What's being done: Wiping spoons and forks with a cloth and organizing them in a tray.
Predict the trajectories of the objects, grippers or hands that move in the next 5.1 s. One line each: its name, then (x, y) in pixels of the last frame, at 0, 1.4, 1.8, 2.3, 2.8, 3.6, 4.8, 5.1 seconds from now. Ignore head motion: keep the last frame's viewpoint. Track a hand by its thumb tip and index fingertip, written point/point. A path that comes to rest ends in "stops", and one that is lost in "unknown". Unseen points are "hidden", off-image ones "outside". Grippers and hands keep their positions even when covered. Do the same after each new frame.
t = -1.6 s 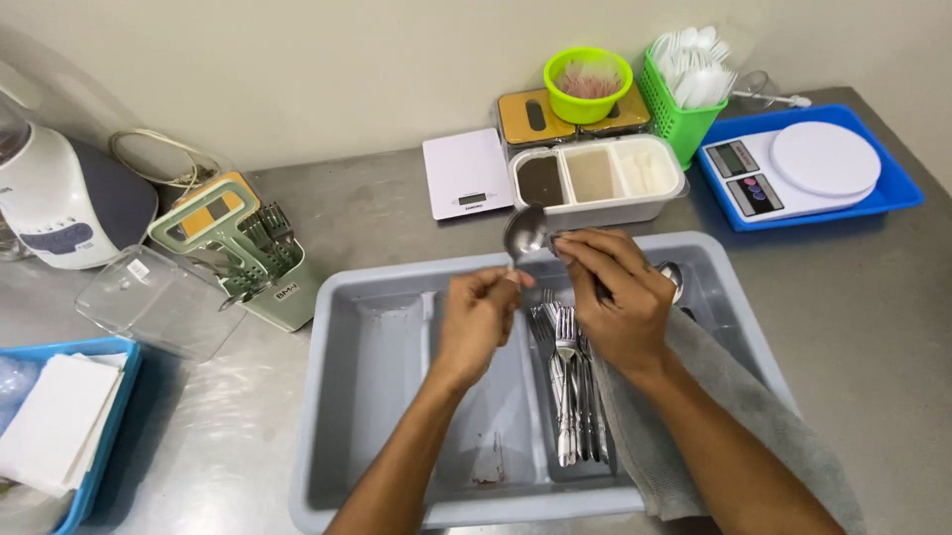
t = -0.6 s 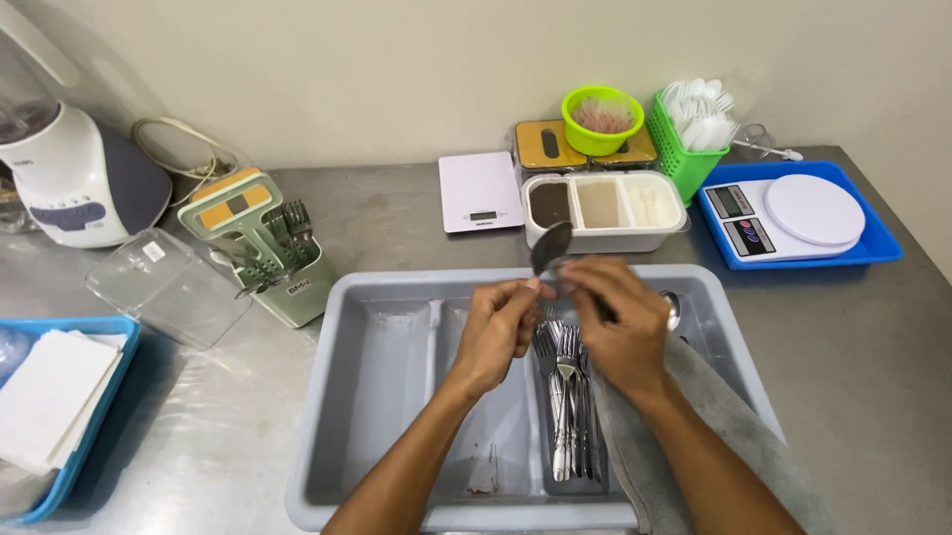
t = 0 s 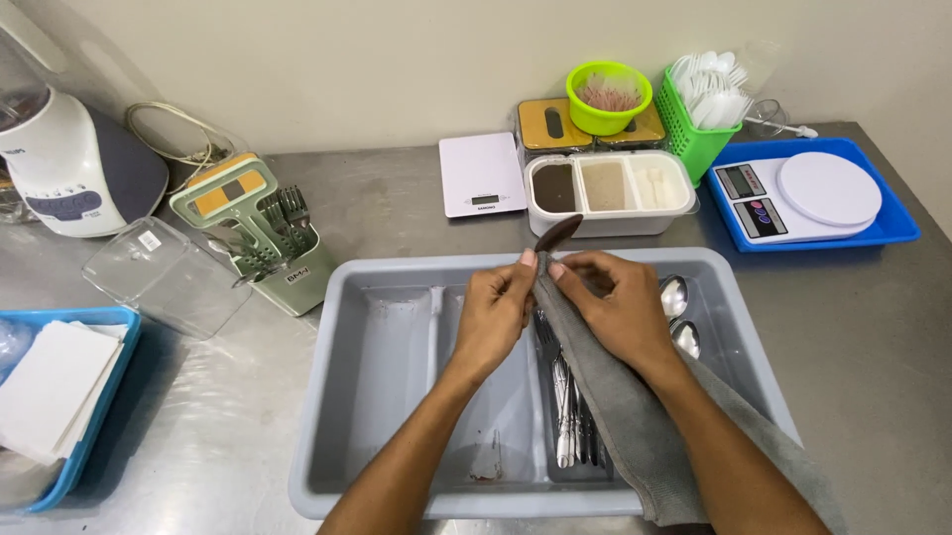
metal spoon: (533, 259) (581, 243) (584, 247) (597, 232) (600, 240) (602, 240) (592, 241) (591, 245)
left hand: (532, 254)/(538, 308) (538, 280)/(545, 313) (536, 276)/(546, 308) (532, 283)/(538, 303) (532, 284)/(536, 307) (528, 280)/(530, 309) (529, 261)/(542, 288) (536, 264)/(544, 287)
right hand: (554, 269)/(556, 263) (557, 265)/(555, 272) (604, 236)/(599, 244) (576, 251)/(573, 256) (609, 235)/(604, 238) (581, 246)/(576, 256) (622, 223)/(620, 233) (556, 264)/(557, 267)

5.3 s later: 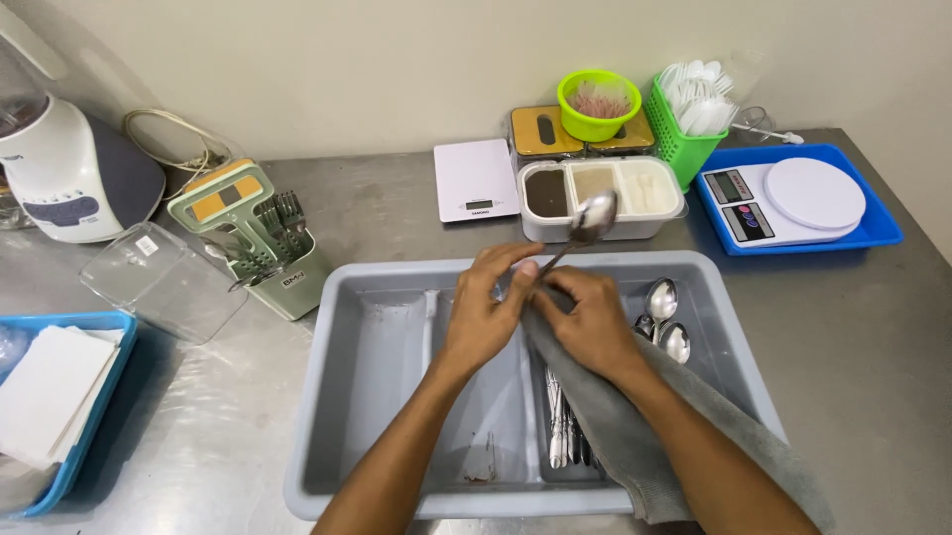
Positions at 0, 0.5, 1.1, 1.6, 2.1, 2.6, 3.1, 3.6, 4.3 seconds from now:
metal spoon: (550, 265) (519, 264) (510, 258) (518, 278) (515, 280) (513, 262) (538, 287) (312, 227) hidden
grey cloth: (647, 416) (645, 412) (637, 402) (634, 397) (630, 402) (639, 395) (626, 399) (619, 367) (625, 383)
left hand: (533, 257)/(543, 245) (523, 259)/(537, 259) (511, 256)/(524, 257) (516, 278)/(531, 273) (516, 283)/(531, 276) (519, 267)/(539, 271) (543, 297)/(550, 312) (321, 215)/(319, 204) (261, 227)/(105, 275)
right hand: (530, 291)/(528, 290) (513, 303)/(515, 303) (556, 274)/(557, 260) (553, 268)/(586, 248) (546, 274)/(572, 248) (576, 254)/(582, 242) (548, 262)/(557, 257) (585, 243)/(593, 242) (588, 233)/(609, 236)

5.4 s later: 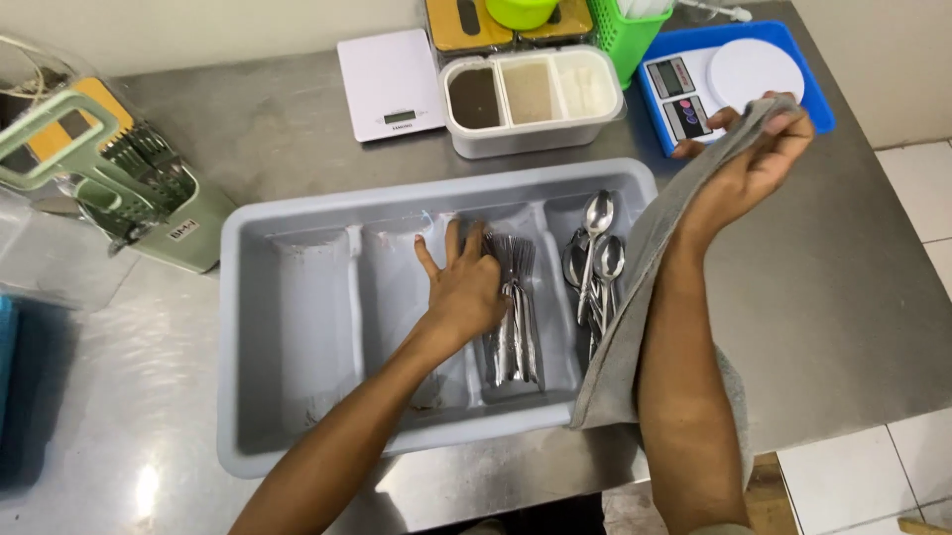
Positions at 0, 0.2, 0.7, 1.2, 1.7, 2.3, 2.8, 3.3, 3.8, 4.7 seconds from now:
metal fork: hidden (494, 261) (463, 210) (448, 212) (447, 213) (433, 212) (448, 220) (445, 221) (432, 195) (425, 247)
grey cloth: (640, 297) (617, 300) (569, 316) (559, 322) (555, 323) (561, 312) (565, 331) (567, 320) (568, 317) (577, 345)
left hand: (501, 307)/(483, 308) (493, 270)/(486, 274) (455, 215)/(465, 229) (435, 215)/(443, 236) (437, 216)/(444, 236) (436, 204)/(438, 228) (440, 216)/(440, 242) (443, 215)/(440, 239) (429, 201)/(438, 203) (463, 248)/(464, 235)
right hand: (775, 119)/(772, 105) (676, 99)/(670, 114) (492, 177)/(508, 166) (475, 193)/(481, 192) (463, 206)/(464, 219) (524, 161)/(519, 190) (469, 217)/(473, 232) (509, 172)/(506, 197) (525, 157)/(519, 185) (462, 262)/(454, 211)

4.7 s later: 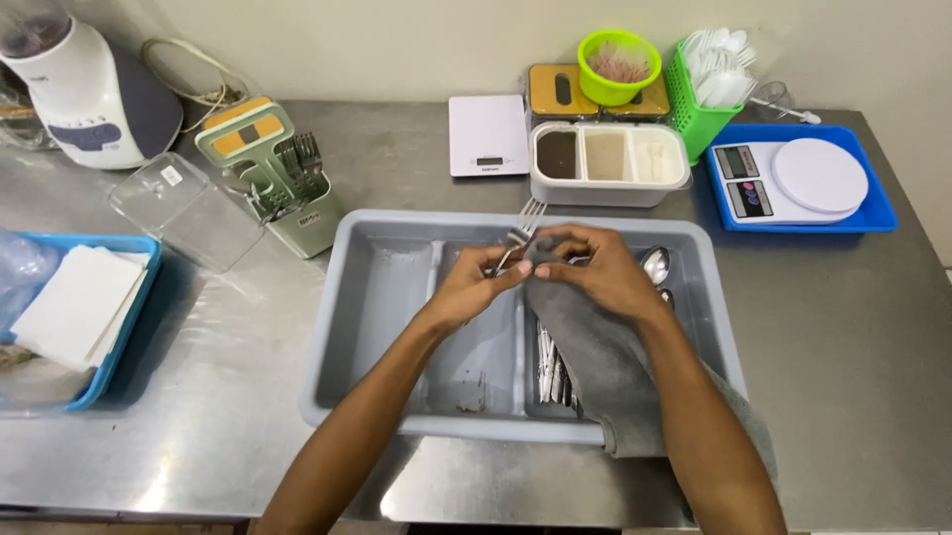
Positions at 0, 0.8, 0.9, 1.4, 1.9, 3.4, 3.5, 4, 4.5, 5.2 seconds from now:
metal fork: (506, 259) (499, 250) (502, 248) (491, 235) (513, 263) (513, 259) (516, 259) (510, 254) (518, 258) (512, 254)
grey cloth: (625, 364) (605, 360) (607, 359) (602, 357) (612, 347) (615, 345) (614, 345) (610, 357) (610, 342) (611, 354)
left hand: (538, 264)/(540, 255) (530, 260)/(527, 251) (532, 260)/(528, 250) (494, 233)/(509, 243) (511, 265)/(520, 275) stops
right hand: (536, 275)/(535, 233) (541, 256)/(535, 246) (538, 266)/(536, 240) (530, 264)/(526, 246) (557, 237)/(575, 265) (551, 230)/(570, 267) (559, 227)/(572, 266) (524, 252)/(552, 288) (545, 218)/(553, 245) (526, 244)/(541, 273)

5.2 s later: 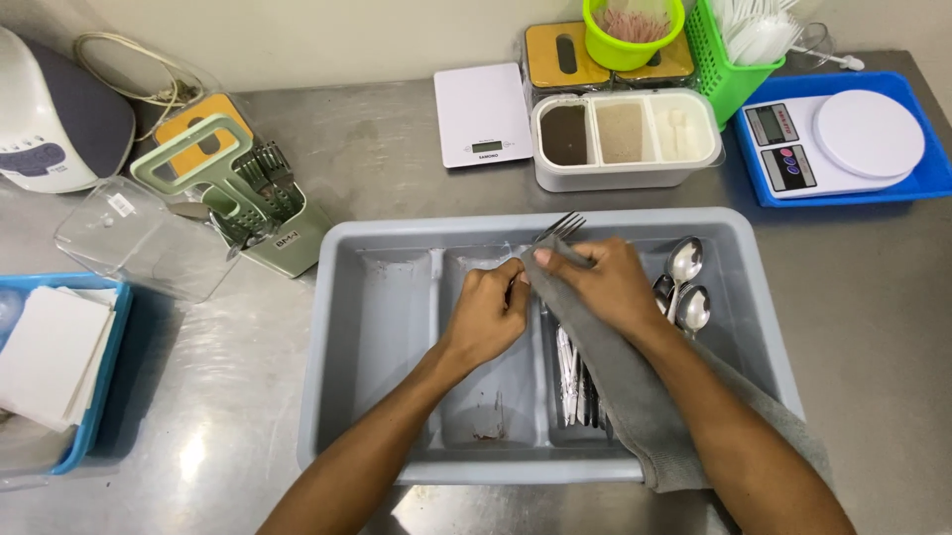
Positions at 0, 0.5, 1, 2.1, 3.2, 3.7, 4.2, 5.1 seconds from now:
left hand: (522, 277)/(535, 291) (522, 277)/(538, 286) (524, 278)/(539, 285) (523, 276)/(539, 284) (520, 270)/(537, 265) (535, 262)/(533, 285) (530, 249)/(534, 289) (520, 245)/(522, 300)
right hand: (539, 254)/(559, 284) (563, 230)/(585, 268) (550, 247)/(585, 284) (551, 242)/(568, 271) (535, 267)/(566, 291) (530, 268)/(553, 291) (529, 261)/(547, 287) (528, 266)/(538, 252)

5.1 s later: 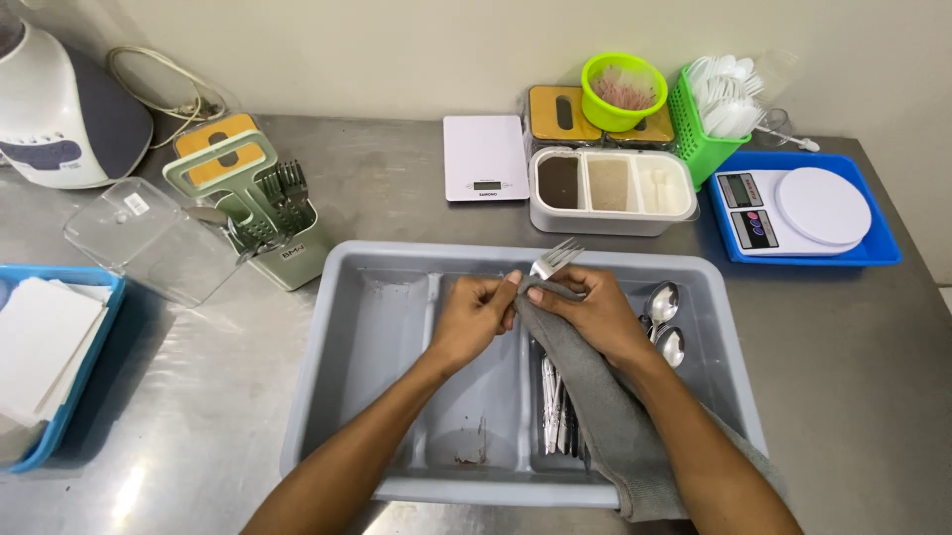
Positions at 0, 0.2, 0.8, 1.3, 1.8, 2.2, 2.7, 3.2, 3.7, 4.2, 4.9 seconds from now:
metal fork: (518, 291) (521, 290) (527, 295) (558, 264) (580, 258) (567, 258) (604, 237) (581, 249) (587, 243) (580, 254) (579, 248)
grey cloth: (622, 409) (626, 406) (630, 414) (631, 409) (639, 395) (632, 401) stops
left hand: (517, 274)/(515, 324) (517, 266)/(517, 327) (536, 302)/(516, 321) (517, 290)/(519, 321) (533, 290)/(534, 319) (526, 296)/(527, 327) (534, 289)/(534, 319) (537, 293)/(531, 321) (539, 292)/(534, 325) (534, 297)/(536, 282) (533, 291)/(536, 311)
right hand: (523, 293)/(532, 282) (522, 291)/(522, 285) (522, 303)/(516, 280) (527, 279)/(532, 276) (590, 250)/(594, 246) (549, 276)/(555, 282) (564, 262)/(568, 264) (530, 280)/(534, 285) (542, 275)/(543, 276) (554, 264)/(558, 266) (548, 270)/(555, 272)

